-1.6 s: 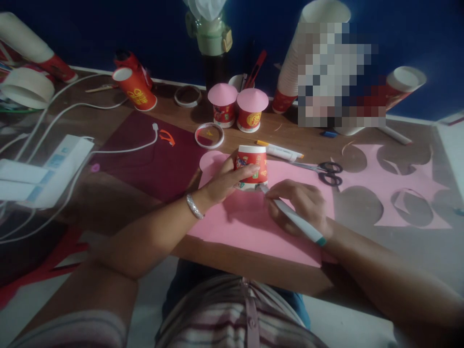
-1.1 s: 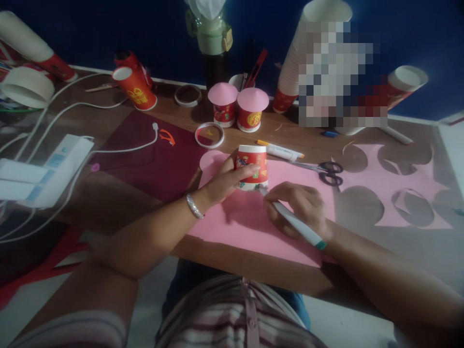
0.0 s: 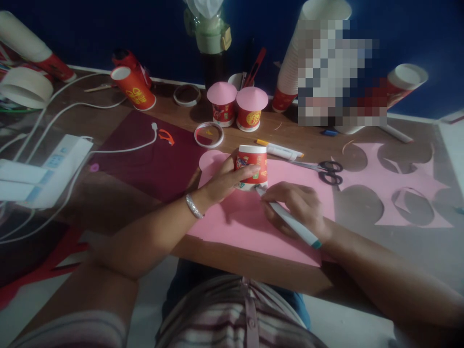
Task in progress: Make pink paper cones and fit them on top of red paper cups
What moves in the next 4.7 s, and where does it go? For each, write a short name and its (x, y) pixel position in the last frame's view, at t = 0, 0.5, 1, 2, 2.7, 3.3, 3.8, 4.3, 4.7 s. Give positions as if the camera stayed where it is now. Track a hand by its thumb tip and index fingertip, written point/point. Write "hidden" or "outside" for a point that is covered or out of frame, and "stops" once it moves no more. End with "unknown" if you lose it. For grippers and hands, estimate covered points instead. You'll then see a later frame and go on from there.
white marker with green end: (289, 218) (288, 218) (290, 219) (298, 216) (293, 217) stops

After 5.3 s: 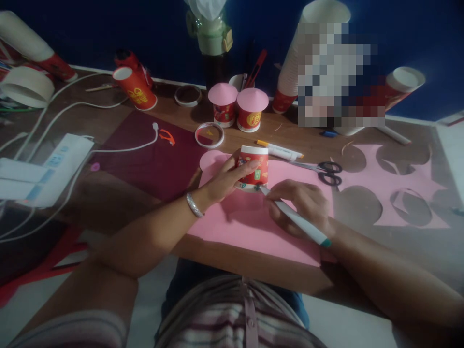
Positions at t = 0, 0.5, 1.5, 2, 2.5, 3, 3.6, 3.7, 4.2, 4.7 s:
white marker with green end: (295, 217) (293, 217) (294, 212) (294, 214) (294, 212) (295, 213) (293, 216) (293, 216) (305, 211) (313, 181)
right hand: (270, 198)/(269, 202) (267, 198)/(267, 203) (271, 194)/(269, 196) (269, 195)/(267, 199) (272, 192)/(270, 195) (271, 194)/(268, 198) (268, 196)/(268, 201) (268, 197)/(267, 200) (272, 195)/(274, 197) (283, 175)/(286, 174)

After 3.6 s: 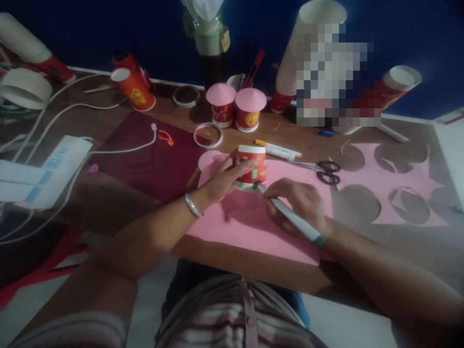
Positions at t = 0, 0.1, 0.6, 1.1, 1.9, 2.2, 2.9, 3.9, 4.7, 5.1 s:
white marker with green end: (291, 216) (291, 216) (303, 210) (311, 180) (288, 221) stops
right hand: (267, 196)/(266, 200) (266, 197)/(265, 200) (270, 195)/(272, 196) (281, 175)/(284, 173) (264, 200)/(264, 208) (264, 198)/(264, 207) (264, 198)/(262, 203) (264, 203)/(264, 206) (268, 196)/(267, 201) (266, 198)/(264, 203)

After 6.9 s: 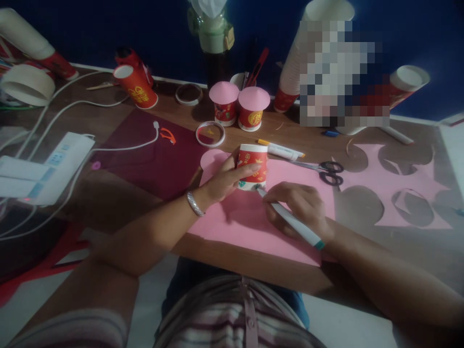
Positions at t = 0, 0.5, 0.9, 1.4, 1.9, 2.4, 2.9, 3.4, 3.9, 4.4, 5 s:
white marker with green end: (291, 219) (301, 214) (295, 215) (294, 215) (294, 213) (294, 214) (301, 216) (296, 218) (294, 214) stops
right hand: (267, 201)/(265, 204) (270, 196)/(271, 198) (270, 197)/(269, 201) (269, 196)/(268, 201) (269, 195)/(268, 198) (269, 195)/(269, 198) (271, 198)/(272, 200) (269, 199)/(271, 202) (268, 196)/(269, 200) (267, 197)/(268, 200) (270, 194)/(270, 196)

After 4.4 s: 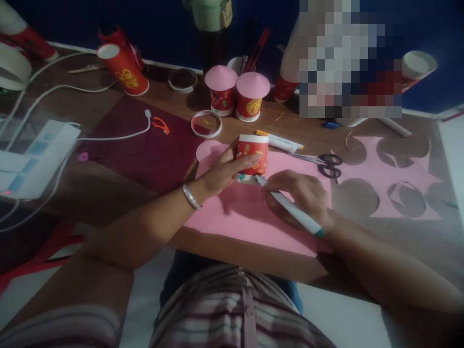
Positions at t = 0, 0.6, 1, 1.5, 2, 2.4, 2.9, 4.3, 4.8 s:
white marker with green end: (290, 206) (292, 204) (291, 204) (293, 202) (294, 202) (293, 202) (293, 204) (291, 206) (300, 191)
left hand: (260, 155)/(259, 146) (259, 156)/(260, 144) (259, 155)/(259, 144) (260, 155)/(260, 147) (261, 153)/(261, 143) (260, 152)/(258, 144) (260, 151)/(261, 142) (259, 150)/(260, 143) (254, 148)/(256, 143)
right hand: (265, 189)/(266, 192) (268, 185)/(268, 188) (267, 186)/(268, 189) (270, 183)/(271, 187) (270, 183)/(270, 186) (270, 183)/(270, 187) (269, 184)/(269, 189) (267, 187)/(267, 192) (277, 183)/(271, 182)

